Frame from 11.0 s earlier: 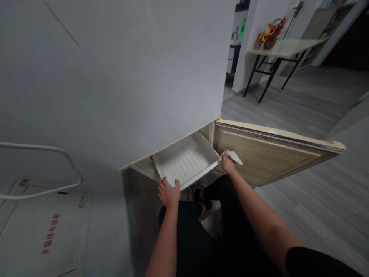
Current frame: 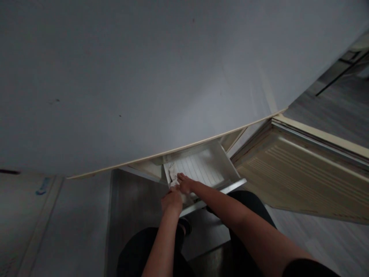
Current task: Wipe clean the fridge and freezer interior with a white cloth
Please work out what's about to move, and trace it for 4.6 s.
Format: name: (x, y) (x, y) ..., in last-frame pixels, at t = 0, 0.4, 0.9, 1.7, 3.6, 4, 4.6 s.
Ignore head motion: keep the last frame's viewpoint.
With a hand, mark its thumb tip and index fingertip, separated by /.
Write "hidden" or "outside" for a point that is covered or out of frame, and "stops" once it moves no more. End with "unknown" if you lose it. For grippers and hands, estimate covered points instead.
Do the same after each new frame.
white cloth: (175, 181) (182, 171) (187, 169) (186, 168) (177, 184) (192, 174) (216, 159)
left hand: (175, 197)/(174, 193) (173, 200)/(174, 195) (173, 199)/(173, 195) (178, 199)/(173, 195) (184, 198)/(174, 193) stops
right hand: (175, 188)/(175, 179) (188, 174)/(185, 165) (184, 184)/(177, 174) (185, 178)/(185, 168) (178, 193)/(176, 187) unknown

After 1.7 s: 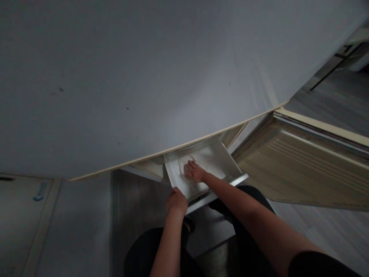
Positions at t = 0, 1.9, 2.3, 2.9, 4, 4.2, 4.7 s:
white cloth: (187, 166) (179, 182) (193, 172) (216, 156) (201, 192) (210, 186) (230, 172)
right hand: (186, 176)/(186, 166) (181, 191)/(178, 185) unknown

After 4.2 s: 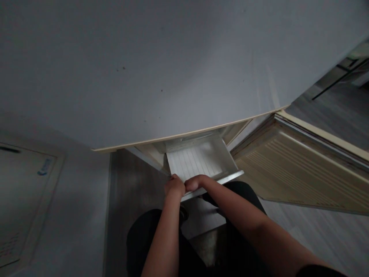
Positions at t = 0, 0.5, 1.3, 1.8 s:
white cloth: (207, 178) (227, 167) (194, 190) (225, 169)

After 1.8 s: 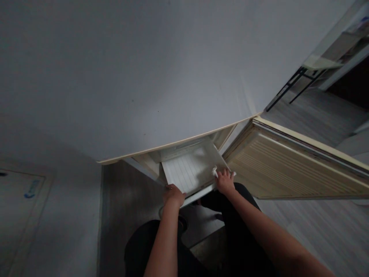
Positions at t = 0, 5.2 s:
white cloth: (219, 172) (205, 150)
white plastic freezer drawer: (194, 169) (185, 163)
left hand: (183, 194)/(170, 184) (189, 186)/(186, 179)
right hand: (217, 178)/(214, 174) (206, 144)/(203, 145)

